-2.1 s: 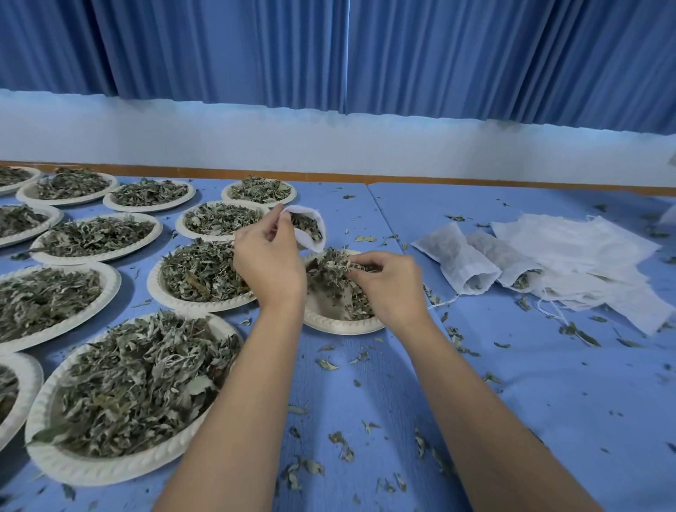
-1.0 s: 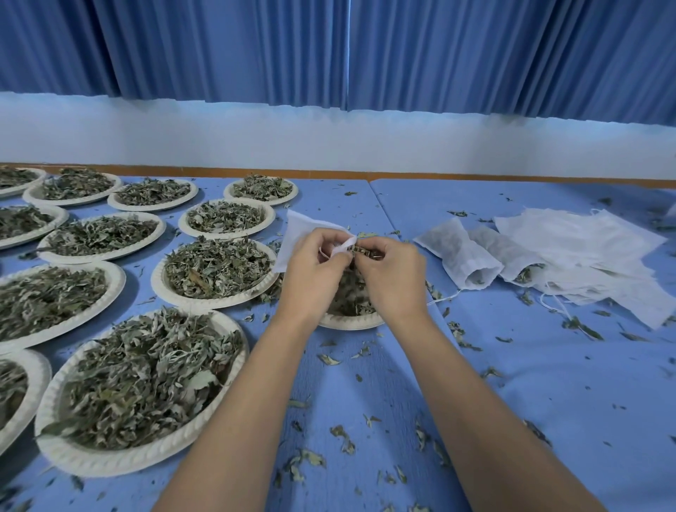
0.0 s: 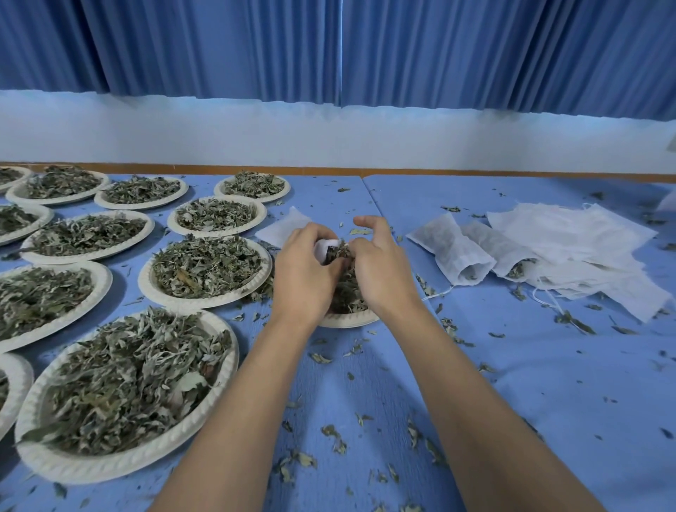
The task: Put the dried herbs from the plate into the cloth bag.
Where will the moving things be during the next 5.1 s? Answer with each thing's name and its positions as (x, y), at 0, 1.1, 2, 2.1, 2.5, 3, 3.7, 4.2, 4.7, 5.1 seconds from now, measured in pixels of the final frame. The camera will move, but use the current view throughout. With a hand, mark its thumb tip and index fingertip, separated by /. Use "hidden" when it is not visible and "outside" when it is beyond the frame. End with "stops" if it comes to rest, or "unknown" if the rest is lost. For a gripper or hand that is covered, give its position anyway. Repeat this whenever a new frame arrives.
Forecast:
white cloth drawstring bag: (299, 232) (330, 235) (328, 225) (327, 226) (319, 243) (338, 238) (316, 242) (332, 242) (315, 236) (313, 240)
bunch of dried herbs: (340, 257) (336, 267) (335, 288) stops
left hand: (342, 255)/(338, 238) (335, 258)/(327, 238) (332, 247)/(328, 228) (330, 248)/(328, 230) (309, 248)/(311, 233) (324, 252)/(334, 220) (296, 258)/(303, 249) (314, 259)/(320, 237) (304, 248)/(303, 241) (306, 236)/(297, 237)
right hand: (357, 242)/(350, 219) (346, 242)/(342, 251) (344, 239)/(340, 239) (344, 240)/(339, 241) (330, 263)/(338, 266) (357, 245)/(355, 248) (331, 260)/(334, 268) (356, 241)/(351, 243) (344, 247)/(343, 255) (343, 302)/(353, 286)

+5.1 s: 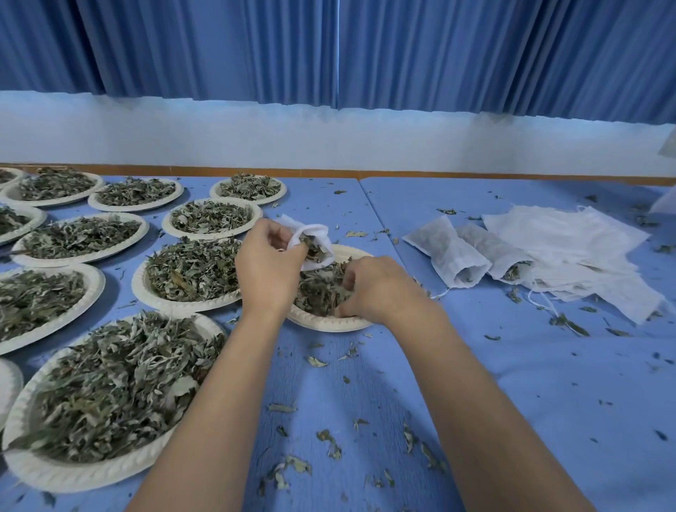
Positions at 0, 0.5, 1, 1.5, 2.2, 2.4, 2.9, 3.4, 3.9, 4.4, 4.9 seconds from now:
white cloth drawstring bag: (308, 243) (303, 231) (300, 229) (296, 231) (299, 231) (300, 227) (306, 222) (303, 228) (321, 242) (309, 244) (297, 252)
bunch of dried herbs: (323, 289) (316, 284) (302, 278) (315, 277) (307, 277) (306, 277) (342, 250) (349, 251) (334, 243) (331, 250) (328, 254)
left hand: (301, 238)/(292, 240) (288, 229)/(282, 225) (284, 228)/(278, 223) (278, 229)/(273, 223) (282, 230)/(277, 225) (284, 227)/(278, 223) (293, 221)/(293, 224) (298, 226)/(298, 229) (318, 240)/(321, 247) (325, 242)/(318, 252) (311, 256)/(309, 256)
right hand: (339, 305)/(349, 289) (328, 263)/(341, 235) (279, 287)/(295, 245) (321, 273)/(312, 259) (335, 285)/(334, 293) (344, 283)/(335, 293) (340, 255)/(339, 249) (346, 258)/(345, 249) (349, 249)/(339, 262) (339, 251)/(318, 252) (331, 259)/(308, 253)

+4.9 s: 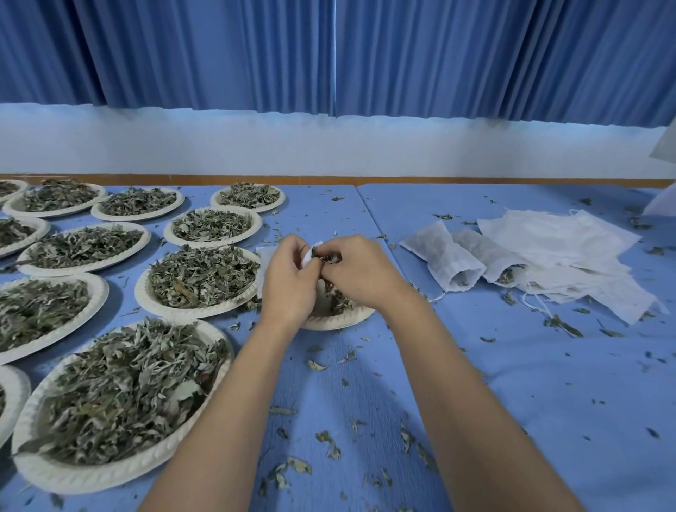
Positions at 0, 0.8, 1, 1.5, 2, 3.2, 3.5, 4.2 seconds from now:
white cloth drawstring bag: (296, 259) (313, 243) (315, 245) (305, 247) (309, 245) (292, 253) (289, 251) (280, 243)
bunch of dried herbs: (325, 260) (331, 256) (327, 255) (317, 252) (324, 258) (320, 298) (320, 298) (301, 288)
left hand: (310, 262)/(307, 263) (325, 235)/(314, 235) (329, 239)/(313, 236) (324, 244)/(305, 242) (322, 251)/(307, 243) (277, 258)/(281, 246) (277, 252)/(279, 236) (278, 243)/(267, 232)
right hand: (329, 264)/(306, 260) (334, 250)/(312, 243) (328, 244)/(323, 226) (336, 257)/(316, 239) (326, 253)/(318, 240) (311, 250)/(312, 252) (328, 269)/(333, 262) (310, 279)/(318, 281)

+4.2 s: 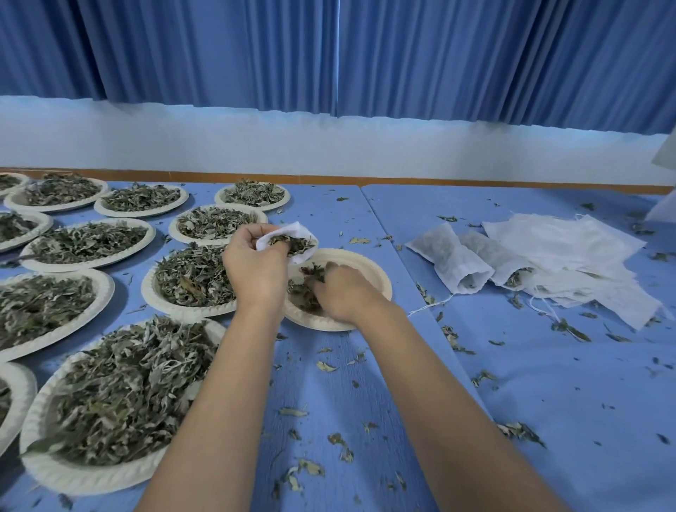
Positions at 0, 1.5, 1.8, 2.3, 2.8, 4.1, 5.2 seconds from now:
white cloth drawstring bag: (289, 242) (284, 242) (293, 242) (325, 237) (330, 256) (323, 255) (323, 248)
bunch of dried herbs: (309, 288) (302, 292) (303, 297) (350, 273) (352, 265) (341, 260) (334, 247)
left hand: (287, 242)/(277, 230) (281, 242)/(272, 231) (292, 240)/(281, 228) (309, 231)/(313, 220) (332, 247)/(342, 244) (333, 266)/(333, 245) (328, 252)/(324, 240)
right hand: (318, 279)/(325, 281) (317, 293)/(322, 297) (331, 294)/(327, 304) (346, 273)/(344, 271) (362, 275)/(366, 272) (348, 259)/(342, 262) (343, 258)/(334, 247)

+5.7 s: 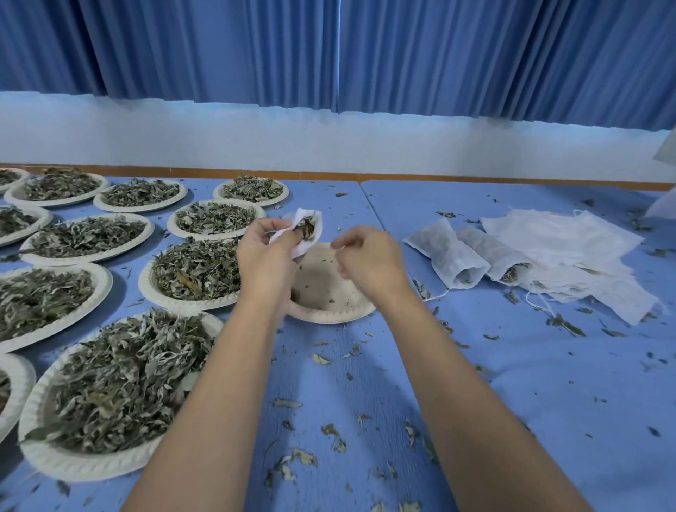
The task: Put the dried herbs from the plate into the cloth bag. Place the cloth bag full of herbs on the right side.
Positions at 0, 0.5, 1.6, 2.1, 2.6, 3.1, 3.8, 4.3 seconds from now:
white cloth drawstring bag: (300, 231) (292, 229) (330, 244) (333, 261) (326, 264) (333, 255) (453, 201) (485, 225)
bunch of dried herbs: (305, 227) (299, 225) (331, 242) (333, 247) (334, 252) (335, 256) (465, 219) (494, 246)
left hand: (298, 232)/(287, 227) (297, 231)/(283, 221) (322, 233)/(328, 232) (339, 247)/(346, 249) (318, 260)/(317, 248) (304, 259)/(314, 236) (444, 220)/(442, 194) (464, 257)/(480, 233)
right hand: (345, 250)/(328, 249) (312, 285)/(316, 299) (328, 236)/(355, 227) (355, 251)/(347, 244) (322, 259)/(334, 251) (356, 245)/(349, 236) (479, 229)/(465, 196) (530, 225)/(503, 219)

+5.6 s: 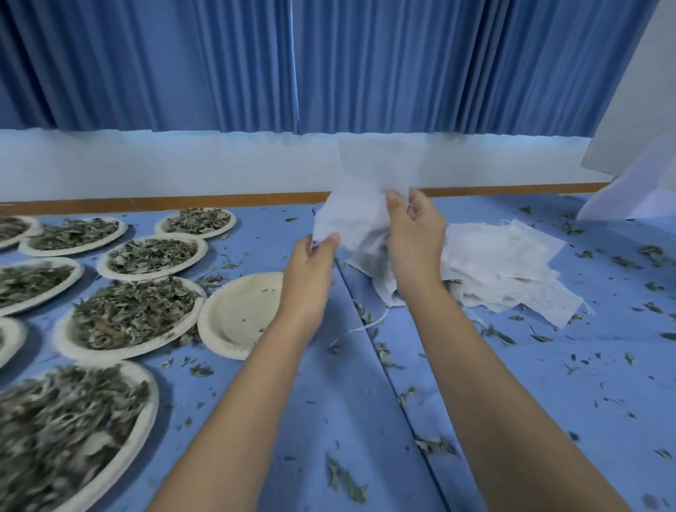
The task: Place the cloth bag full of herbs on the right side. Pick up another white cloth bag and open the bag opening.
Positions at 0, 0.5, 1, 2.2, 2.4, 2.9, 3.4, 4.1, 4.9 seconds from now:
white cloth drawstring bag: (364, 195) (263, 265) (213, 259) (220, 275) (214, 278) (231, 279) (206, 274) (147, 288) (157, 263)
paper plate heaped with dried herbs: (51, 443) (51, 443) (51, 443) (51, 443) (51, 443) (51, 443) (51, 443) (66, 448) (247, 325)
left hand: (335, 236)/(333, 234) (220, 282)/(233, 278) (204, 270)/(193, 286) (217, 280)/(220, 279) (235, 292)/(229, 294) (216, 274)/(215, 288) (195, 290)/(182, 269) (98, 277)/(117, 251) (100, 259)/(122, 239)
right hand: (393, 192)/(383, 199) (288, 272)/(277, 277) (278, 245)/(294, 227) (266, 287)/(264, 277) (273, 280)/(271, 274) (253, 272)/(251, 279) (250, 288)/(249, 304) (143, 391)/(144, 391) (286, 299)/(280, 300)

